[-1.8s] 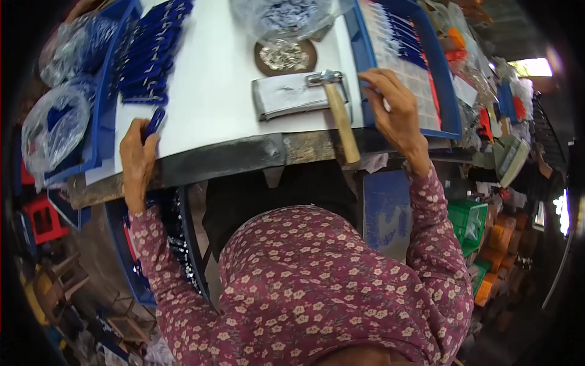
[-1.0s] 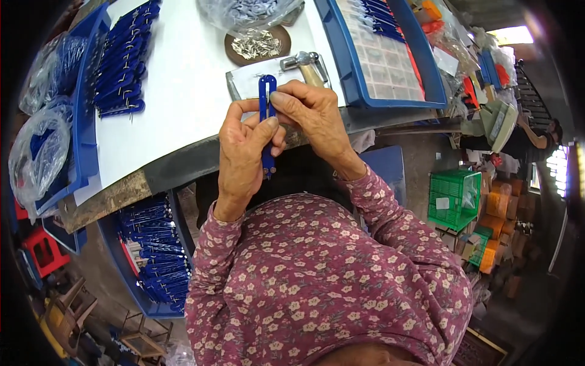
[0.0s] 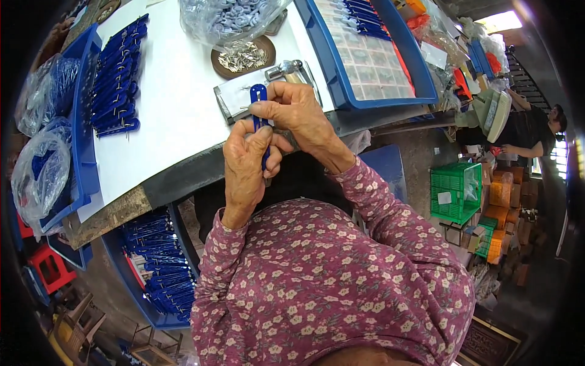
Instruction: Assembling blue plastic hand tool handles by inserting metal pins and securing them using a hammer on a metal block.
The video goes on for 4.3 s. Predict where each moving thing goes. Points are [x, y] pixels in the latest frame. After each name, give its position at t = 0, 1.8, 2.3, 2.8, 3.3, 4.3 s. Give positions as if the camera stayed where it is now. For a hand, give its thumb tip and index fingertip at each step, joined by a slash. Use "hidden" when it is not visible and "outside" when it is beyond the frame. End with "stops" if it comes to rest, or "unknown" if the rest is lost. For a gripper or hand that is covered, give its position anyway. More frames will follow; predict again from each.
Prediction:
right hand: [255, 106]/[260, 111] [247, 112]/[248, 110] [249, 108]/[253, 110] [248, 107]/[251, 110] [247, 109]/[250, 106] [292, 42]/[290, 42]

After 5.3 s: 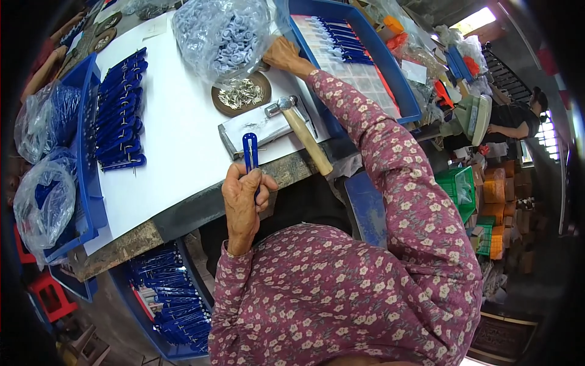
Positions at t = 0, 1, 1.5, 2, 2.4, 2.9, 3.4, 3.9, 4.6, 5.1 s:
blue two-legged plastic handle: [251, 165] [253, 166] [251, 165] [251, 166] [251, 166] [254, 167] [253, 162] [263, 162] [276, 161] [279, 161]
right hand: [263, 56]/[268, 50] [263, 52]/[267, 48] [270, 64]/[267, 54] [272, 65]/[271, 55] [268, 60]/[270, 53] [265, 66]/[268, 58] [268, 58]/[269, 60] [288, 74]/[285, 79] [288, 116]/[285, 118] [283, 126]/[283, 124]

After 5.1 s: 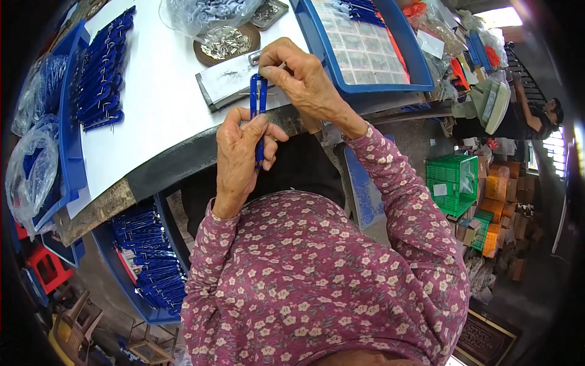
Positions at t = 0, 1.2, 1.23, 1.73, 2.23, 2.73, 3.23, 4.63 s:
blue two-legged plastic handle: [259, 113] [255, 114] [255, 114] [255, 116] [252, 115] [246, 107] [238, 106] [235, 116]
left hand: [262, 113]/[262, 122] [259, 113]/[258, 122] [259, 113]/[258, 122] [259, 115]/[258, 124] [261, 116]/[255, 122] [254, 109]/[247, 114] [244, 104]/[244, 109] [240, 115]/[240, 119]
right hand: [266, 73]/[268, 72] [265, 73]/[266, 71] [265, 72]/[266, 71] [264, 73]/[265, 70] [260, 75]/[259, 70] [250, 67]/[251, 64] [246, 66]/[243, 64] [233, 71]/[233, 74]

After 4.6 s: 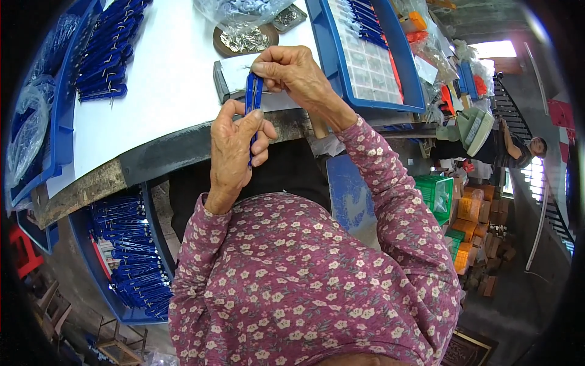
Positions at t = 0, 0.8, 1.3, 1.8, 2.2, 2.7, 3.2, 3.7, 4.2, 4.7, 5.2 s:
blue two-legged plastic handle: [252, 111] [248, 115] [249, 114] [248, 115] hidden hidden hidden [248, 115] [270, 115] [265, 119] [260, 119]
wooden-handled hammer: [303, 91] [304, 86] [307, 79] [295, 73] [297, 73] [295, 79] [317, 62] [303, 75] [301, 81] stops
right hand: [256, 66]/[253, 70] [303, 74]/[304, 68] [314, 96]/[304, 100] [307, 100]/[307, 83] [309, 97]/[312, 87] [307, 103]/[314, 93] [322, 93]/[326, 80] [311, 89]/[310, 97] [295, 79]/[298, 75] [280, 84]/[278, 93] [267, 79]/[266, 89]

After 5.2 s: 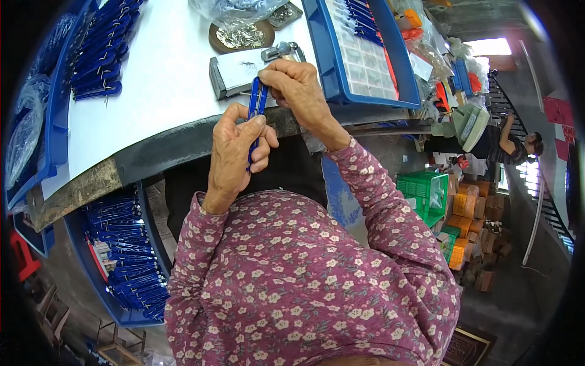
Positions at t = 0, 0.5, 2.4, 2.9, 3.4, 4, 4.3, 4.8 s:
blue two-legged plastic handle: [256, 115] [247, 111] [245, 110] [243, 105] [236, 109] [229, 110] [227, 106] [254, 113]
left hand: [260, 116]/[256, 123] [252, 108]/[247, 115] [249, 107]/[245, 115] [246, 105]/[242, 110] [238, 110]/[240, 112] [233, 112]/[232, 106] [231, 108]/[233, 103] [259, 112]/[259, 109]
right hand: [263, 75]/[261, 85] [307, 79]/[308, 65] [318, 95]/[318, 79] [305, 94]/[306, 98] [281, 11]/[278, 9] outside outside [276, 51]/[263, 53]

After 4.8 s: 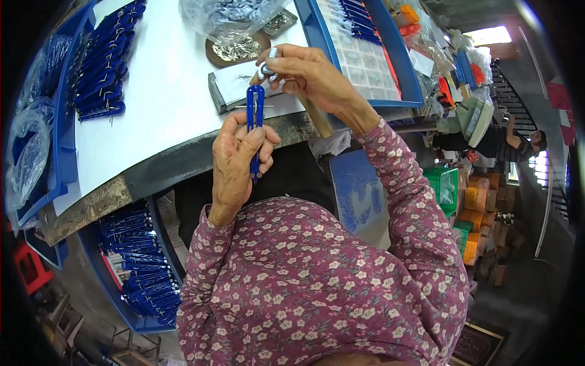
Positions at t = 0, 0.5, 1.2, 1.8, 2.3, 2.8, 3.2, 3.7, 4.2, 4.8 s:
blue two-legged plastic handle: [255, 126] [263, 129] [261, 130] [257, 127] [243, 128] [240, 127] [240, 126] [244, 127] [248, 125] [257, 126]
pale blue plastic cap with ribbed stem: [268, 68] [271, 79] [266, 86] [263, 84] [244, 81] [240, 82] [239, 80] [244, 81] [250, 79] [262, 79]
small metal pin: hidden hidden hidden hidden hidden hidden hidden [251, 42] [260, 61] [273, 89]
left hand: [259, 125]/[260, 122] [267, 128]/[267, 125] [265, 132]/[265, 127] [260, 131]/[260, 127] [247, 129]/[247, 126] [244, 128]/[244, 126] [243, 127]/[245, 122] [248, 130]/[248, 124] [253, 129]/[252, 125] [263, 128]/[261, 125]
right hand: [272, 63]/[260, 65] [272, 72]/[268, 83] [267, 79]/[261, 89] [263, 79]/[261, 88] [255, 41]/[252, 38] [251, 45]/[253, 41] [255, 46]/[257, 42] [253, 45]/[256, 39] [277, 54]/[276, 53] [284, 85]/[281, 80]

